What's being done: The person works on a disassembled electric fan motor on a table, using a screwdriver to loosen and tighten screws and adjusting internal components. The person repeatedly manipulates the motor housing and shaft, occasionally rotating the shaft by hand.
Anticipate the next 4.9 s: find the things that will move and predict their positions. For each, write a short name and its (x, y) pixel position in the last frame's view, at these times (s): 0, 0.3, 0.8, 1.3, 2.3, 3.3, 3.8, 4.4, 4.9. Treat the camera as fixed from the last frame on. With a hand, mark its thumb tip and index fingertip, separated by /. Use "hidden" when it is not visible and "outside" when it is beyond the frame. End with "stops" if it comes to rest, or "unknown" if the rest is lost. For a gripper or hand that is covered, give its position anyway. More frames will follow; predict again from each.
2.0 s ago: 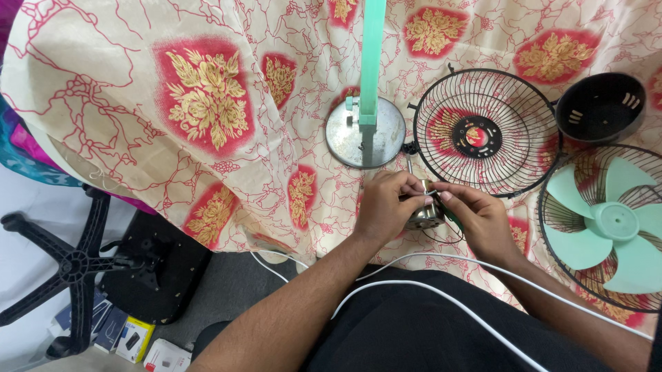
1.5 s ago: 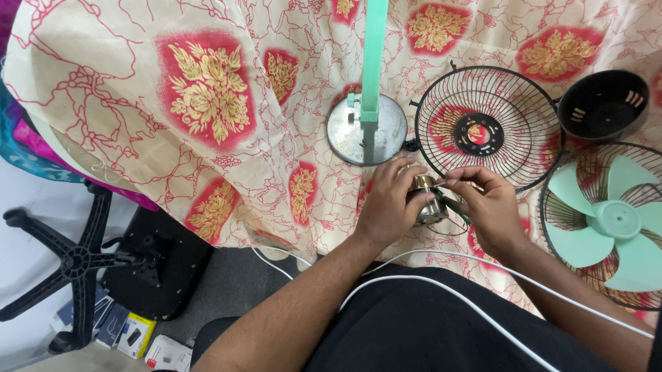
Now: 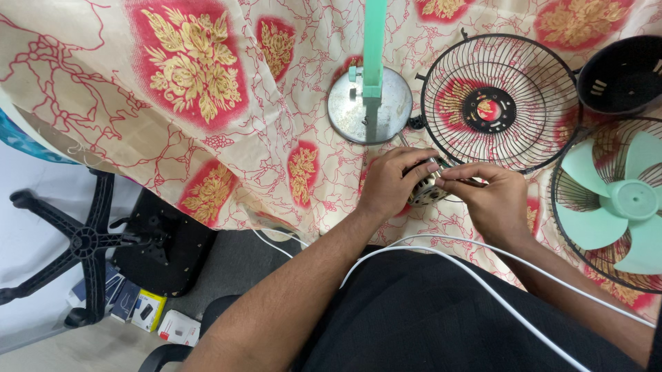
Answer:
left hand: (433, 167)/(434, 153) (437, 173)/(439, 160) (444, 206)/(436, 164) (441, 206)/(436, 163) (441, 193)/(431, 151) (440, 213)/(429, 150) (436, 223)/(433, 147) (435, 213)/(439, 151) (437, 210)/(437, 148)
right hand: (444, 183)/(445, 177) (441, 188)/(451, 177) (442, 183)/(449, 163) (437, 182)/(442, 164) (445, 185)/(442, 168) (438, 183)/(438, 168) (440, 185)/(438, 169) (447, 189)/(441, 169) (445, 185)/(444, 171)

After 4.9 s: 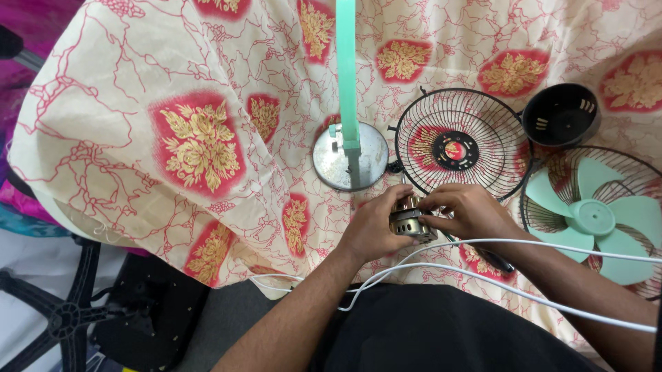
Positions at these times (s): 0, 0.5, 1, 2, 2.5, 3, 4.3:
left hand: (418, 245)/(410, 188) (412, 250)/(405, 189) (409, 251)/(401, 191) (352, 216)/(345, 213) (409, 216)/(402, 210) (401, 220)/(398, 214) (401, 212)/(400, 193)
right hand: (423, 220)/(420, 208) (417, 223)/(414, 211) (412, 223)/(411, 208) (410, 227)/(410, 213) (412, 217)/(414, 203) (408, 217)/(410, 205) (417, 206)/(418, 203)

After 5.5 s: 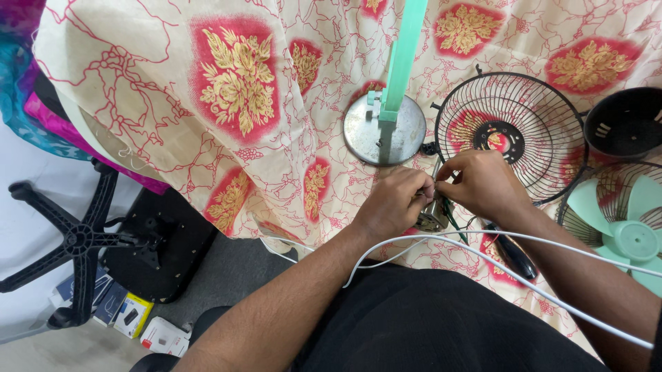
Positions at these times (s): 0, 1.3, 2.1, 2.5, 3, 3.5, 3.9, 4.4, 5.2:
left hand: (429, 199)/(426, 193) (431, 194)/(422, 168) (435, 198)/(430, 170) (435, 199)/(430, 174) (436, 199)/(428, 176) (436, 198)/(422, 174) stops

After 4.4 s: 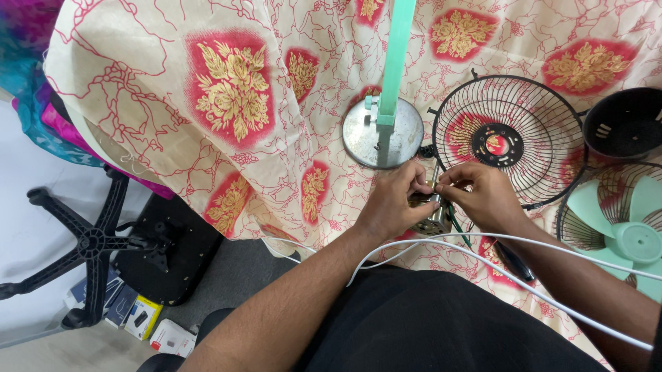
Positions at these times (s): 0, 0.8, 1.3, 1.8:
right hand: (439, 191)/(443, 185) (448, 180)/(439, 178) (446, 192)/(442, 183) (443, 189)/(442, 183)

